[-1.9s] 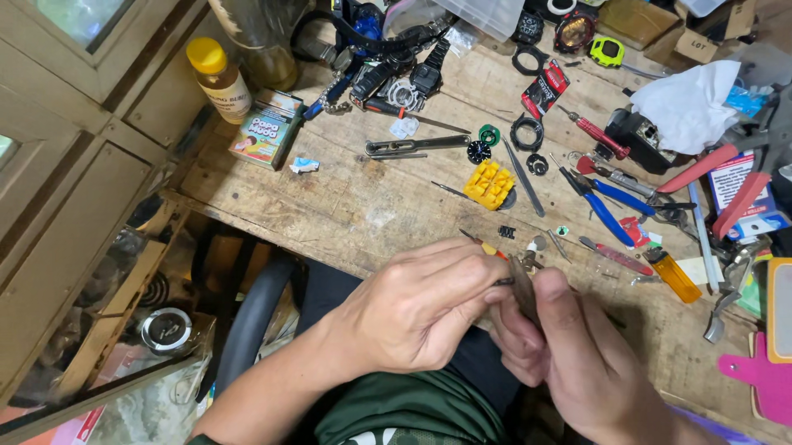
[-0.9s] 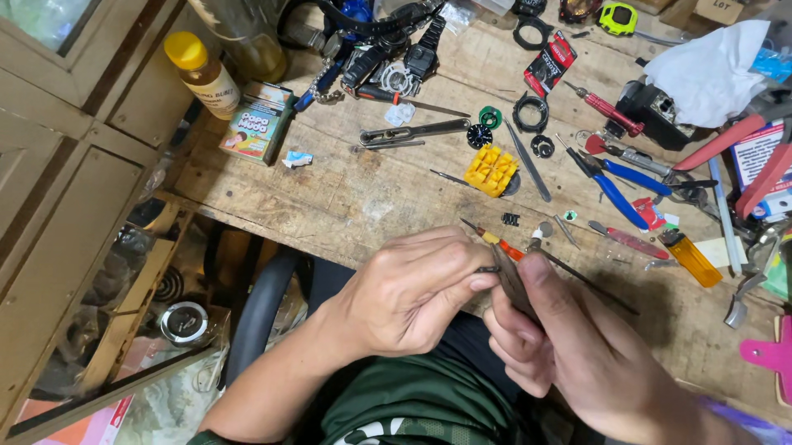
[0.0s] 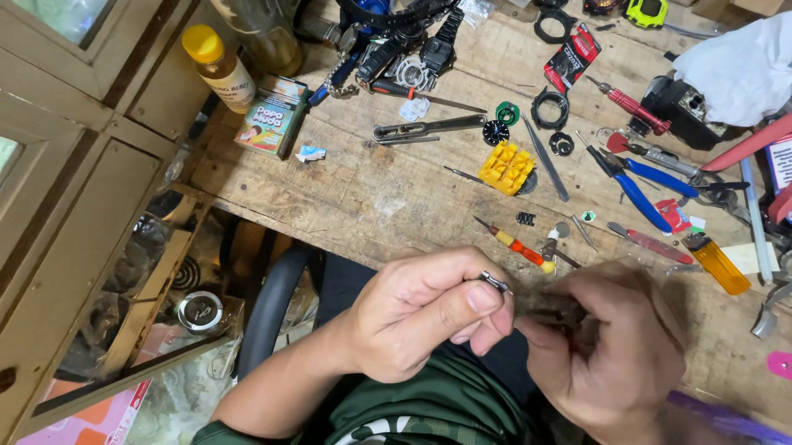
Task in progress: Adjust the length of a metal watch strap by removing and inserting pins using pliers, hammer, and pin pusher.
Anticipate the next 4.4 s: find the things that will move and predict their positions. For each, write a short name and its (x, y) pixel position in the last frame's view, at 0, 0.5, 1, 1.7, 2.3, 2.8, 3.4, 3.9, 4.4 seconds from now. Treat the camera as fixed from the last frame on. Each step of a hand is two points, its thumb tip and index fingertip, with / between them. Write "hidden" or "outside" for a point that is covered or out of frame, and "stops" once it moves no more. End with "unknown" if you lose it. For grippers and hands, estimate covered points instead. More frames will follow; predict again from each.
red-handled needle-nose pliers: (559, 320) (558, 319) (556, 320) (540, 318) (541, 320) (539, 321) (537, 324) (552, 321) (588, 324)
dark metal watch strap: (494, 282) (498, 292) (500, 296) (502, 299) (504, 302) (500, 300) (500, 302) (498, 292) (505, 308)
left hand: (490, 294)/(506, 323) (494, 305)/(510, 330) (497, 310)/(508, 326) (498, 310)/(516, 322) (502, 314)/(518, 320) (499, 315)/(520, 316) (500, 318)/(524, 315) (494, 311)/(518, 301) (500, 314)/(468, 326)
right hand: (535, 319)/(573, 283) (524, 323)/(566, 292) (522, 334)/(559, 299) (527, 330)/(538, 342) (526, 332)/(541, 340) (519, 330)/(530, 332) (514, 329)/(533, 328) (530, 321)/(542, 326) (535, 324)/(579, 300)

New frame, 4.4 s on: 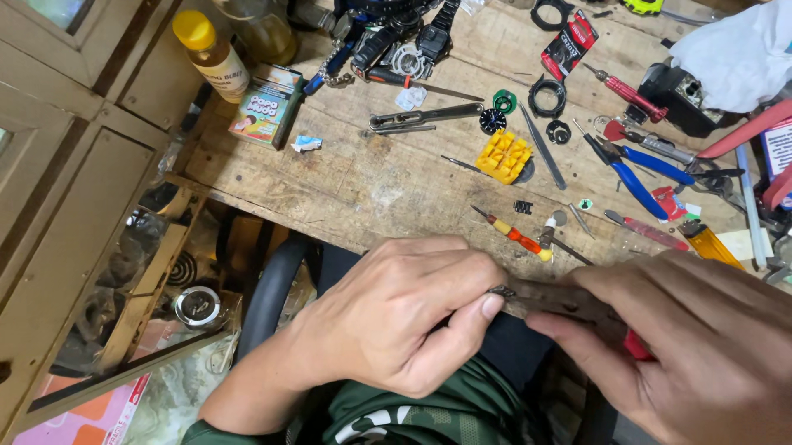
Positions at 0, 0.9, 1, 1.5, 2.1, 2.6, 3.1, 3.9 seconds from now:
red-handled needle-nose pliers: (584, 309) (582, 319) (581, 322) (622, 317) (592, 322) (556, 314) (550, 314) (535, 314)
dark metal watch strap: (501, 293) (521, 301) (522, 308) (512, 285) (509, 295) (505, 289) (506, 298) (510, 299)
left hand: (496, 298)/(464, 312) (507, 314)/(477, 318) (512, 316)/(475, 317) (504, 298)/(477, 311) (503, 308)/(506, 317) (498, 304)/(511, 317) (498, 308)/(514, 322) (501, 309)/(500, 305)
right hand: (532, 310)/(575, 285) (533, 329)/(596, 314) (541, 332)/(585, 307) (562, 320)/(615, 330) (546, 321)/(585, 316) (540, 337)/(536, 303) (527, 334)/(537, 304) (532, 331)/(534, 307)

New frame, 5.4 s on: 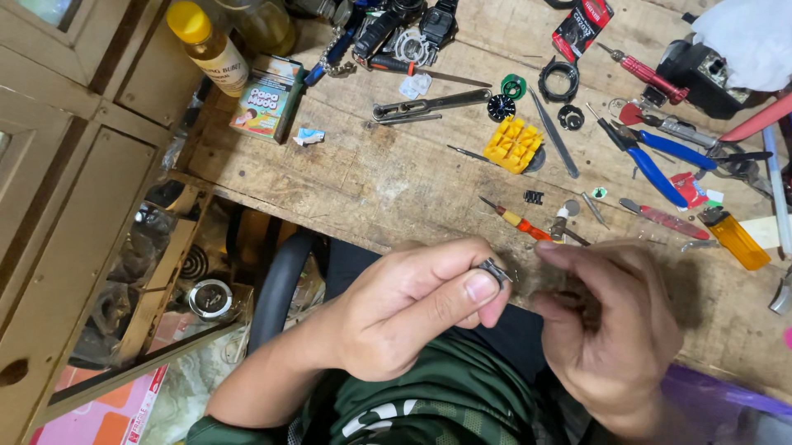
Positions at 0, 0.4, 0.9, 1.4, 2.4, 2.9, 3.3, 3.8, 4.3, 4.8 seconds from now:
red-handled needle-nose pliers: (579, 303) (549, 303) (548, 308) (548, 321) (544, 334) (540, 338) (544, 343) (627, 304) (563, 303) (552, 308)
dark metal watch strap: (493, 271) (500, 292) (507, 301) (515, 313) (528, 330) (523, 335) (520, 319) (498, 292) (502, 302) (511, 312)
left hand: (483, 282)/(487, 323) (493, 306)/(498, 333) (501, 319)/(501, 343) (505, 330)/(491, 340) (516, 346)/(490, 345) (511, 348)/(477, 336) (513, 352)/(496, 340) (493, 318)/(504, 325) (497, 320)/(512, 336) (509, 334)/(511, 349)
right hand: (550, 290)/(570, 246) (520, 328)/(548, 268) (525, 336)/(550, 276) (534, 339)/(545, 302) (545, 353)/(540, 301) (525, 352)/(539, 298) (508, 373)/(525, 348) (556, 290)/(575, 302) (555, 330)/(565, 262) (525, 324)/(549, 287)

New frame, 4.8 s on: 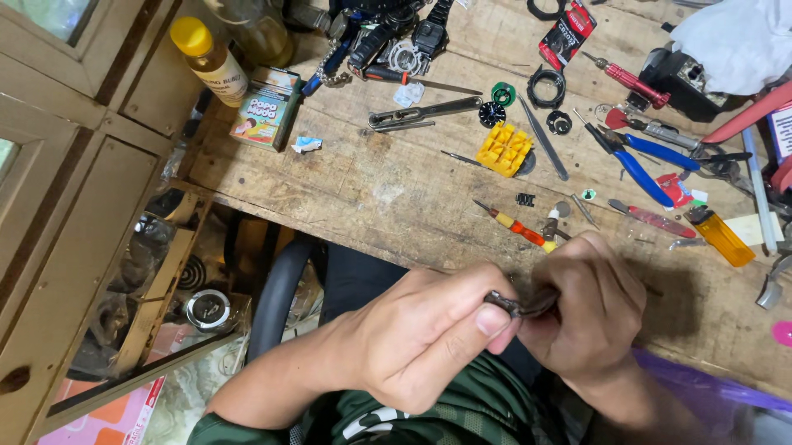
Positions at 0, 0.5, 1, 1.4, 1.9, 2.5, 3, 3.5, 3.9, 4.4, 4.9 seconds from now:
red-handled needle-nose pliers: (542, 302) (536, 319) (530, 316) (523, 312) (519, 305) (522, 306) (521, 311) (529, 307) (529, 308) (518, 323) (522, 323)
dark metal watch strap: (501, 302) (507, 308) (505, 303) (499, 293) (499, 285) (493, 283) (489, 286) (483, 291) (491, 300) (492, 309) (497, 304)
left hand: (498, 320)/(503, 338) (499, 323)/(471, 322) (501, 318)/(473, 313) (495, 307)/(470, 301) (495, 306)/(474, 291) (490, 301)/(474, 295) (485, 300)/(461, 298) (481, 310)/(475, 321) (490, 317)/(479, 326) (490, 323)/(473, 320) (486, 316)/(474, 302)
right hand: (517, 316)/(540, 283) (536, 332)/(527, 300) (528, 333)/(524, 329) (517, 329)/(514, 300) (510, 326)/(517, 289) (508, 316)/(513, 312) (509, 318)/(517, 314) (509, 317)/(527, 286) (511, 320)/(524, 286) (504, 332)/(503, 309) (516, 349)/(523, 302)

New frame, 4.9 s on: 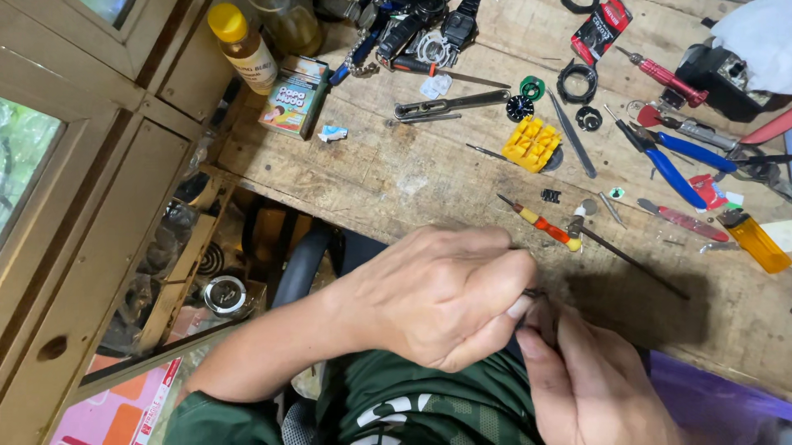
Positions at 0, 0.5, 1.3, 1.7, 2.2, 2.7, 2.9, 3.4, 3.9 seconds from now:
red-handled needle-nose pliers: (546, 319) (556, 323) (536, 315) (530, 311) (525, 311) (525, 314) (536, 313) (638, 307) (615, 298)
dark metal watch strap: (531, 293) (536, 284) (520, 262) (517, 262) (513, 260) (512, 260) (509, 259) (508, 247) (519, 256)
left hand: (520, 304)/(506, 291) (526, 295)/(517, 278) (514, 274)/(487, 266) (516, 276)/(491, 269) (512, 273)/(493, 269) (513, 276)/(503, 275) (508, 273)/(497, 275) (502, 258)/(497, 300) (520, 279)/(549, 299)
right hand: (539, 344)/(548, 297) (556, 354)/(560, 303) (516, 346)/(526, 287) (506, 333)/(515, 294) (507, 330)/(507, 311) (505, 333)/(506, 301) (509, 333)/(510, 301) (591, 296)/(609, 287) (548, 278)/(538, 261)

